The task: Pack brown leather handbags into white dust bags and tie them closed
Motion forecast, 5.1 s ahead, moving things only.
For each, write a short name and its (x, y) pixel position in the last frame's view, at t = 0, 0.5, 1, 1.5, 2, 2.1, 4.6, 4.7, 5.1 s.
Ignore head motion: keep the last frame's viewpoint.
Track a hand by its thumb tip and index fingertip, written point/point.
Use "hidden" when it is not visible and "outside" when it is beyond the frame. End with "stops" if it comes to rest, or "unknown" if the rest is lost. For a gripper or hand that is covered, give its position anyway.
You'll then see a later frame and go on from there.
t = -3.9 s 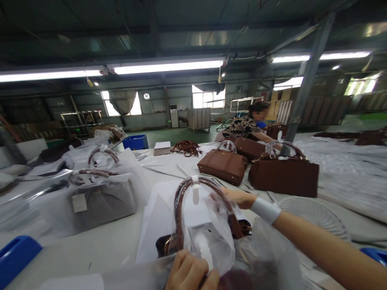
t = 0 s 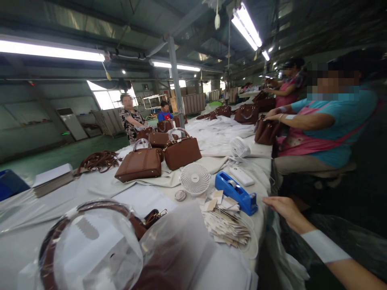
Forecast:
translucent white dust bag: hidden hidden outside outside outside outside (142, 283) stops
paper hang tag with string: hidden hidden hidden hidden hidden hidden (215, 197) (216, 194) (207, 194)
right hand: (262, 198)/(263, 201) (255, 205)/(260, 214) outside outside outside outside/(125, 279) (220, 187)/(221, 190) (220, 185)/(222, 187) (208, 181)/(212, 186)

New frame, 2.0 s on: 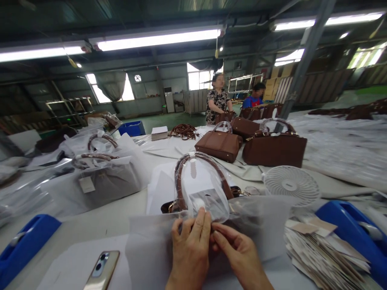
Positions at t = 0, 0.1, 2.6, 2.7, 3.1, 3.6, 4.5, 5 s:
translucent white dust bag: (233, 238) (235, 240) (292, 235) (292, 235) (292, 235) (292, 235) (292, 235) (221, 256)
paper hang tag with string: hidden hidden (323, 231) (329, 229) (311, 219) outside hidden hidden
right hand: (212, 233)/(209, 225) (214, 233)/(214, 221) (344, 226)/(344, 231) (348, 224)/(348, 229) (323, 206)/(328, 216) (355, 220)/(366, 233) (254, 259)/(246, 248) unknown

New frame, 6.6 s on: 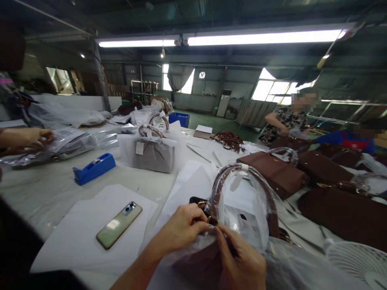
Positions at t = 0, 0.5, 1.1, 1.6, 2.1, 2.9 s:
brown leather handbag with wrapped handles: (230, 254) (236, 264) stops
paper hang tag with string: (230, 285) (227, 285) (220, 274) (222, 260) (225, 263) (225, 263)
left hand: (209, 225)/(209, 229) (208, 228)/(211, 240) (211, 237)/(214, 247) (224, 243)/(220, 245) (225, 240)/(228, 249) (223, 242)/(230, 248)
right hand: (220, 232)/(217, 224) (228, 260)/(225, 247) (239, 262)/(232, 258) (235, 244)/(231, 231) (234, 247)/(233, 244) (231, 242)/(228, 241)

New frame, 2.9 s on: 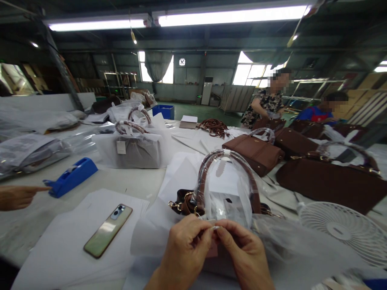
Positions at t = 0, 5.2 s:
left hand: (209, 228)/(216, 231) (225, 185)/(229, 179)
right hand: (216, 226)/(214, 225) (261, 173)/(257, 168)

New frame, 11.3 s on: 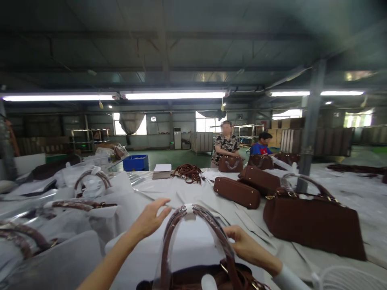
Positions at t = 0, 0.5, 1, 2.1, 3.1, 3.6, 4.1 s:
brown leather handbag with gold emblem: (200, 280) (200, 280) (200, 280) outside outside outside outside
white dust bag sheet: (184, 246) (192, 242) (194, 246) (186, 247) (192, 248) (193, 250) (194, 252)
left hand: (162, 201)/(161, 197) (190, 268)/(177, 270) (193, 231)/(192, 222) (194, 258)/(195, 261) (195, 232)/(197, 228) unknown
right hand: (218, 244)/(217, 250) (225, 241)/(225, 254) (208, 229)/(201, 220) (204, 217)/(203, 222) outside outside outside

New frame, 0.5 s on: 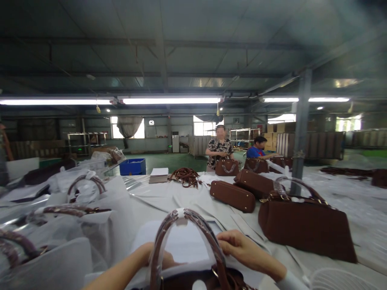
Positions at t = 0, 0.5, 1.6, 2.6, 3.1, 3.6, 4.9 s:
brown leather handbag with gold emblem: (197, 283) (197, 283) outside outside outside outside outside
white dust bag sheet: (184, 246) (185, 249) (177, 250) (183, 251) (184, 253) (185, 255) (175, 262)
left hand: (182, 272)/(170, 275) (185, 234)/(185, 225) (183, 259)/(184, 263) (187, 234)/(189, 231) unknown
right hand: (215, 243)/(216, 256) (200, 231)/(194, 223) (196, 220)/(196, 225) outside outside outside outside

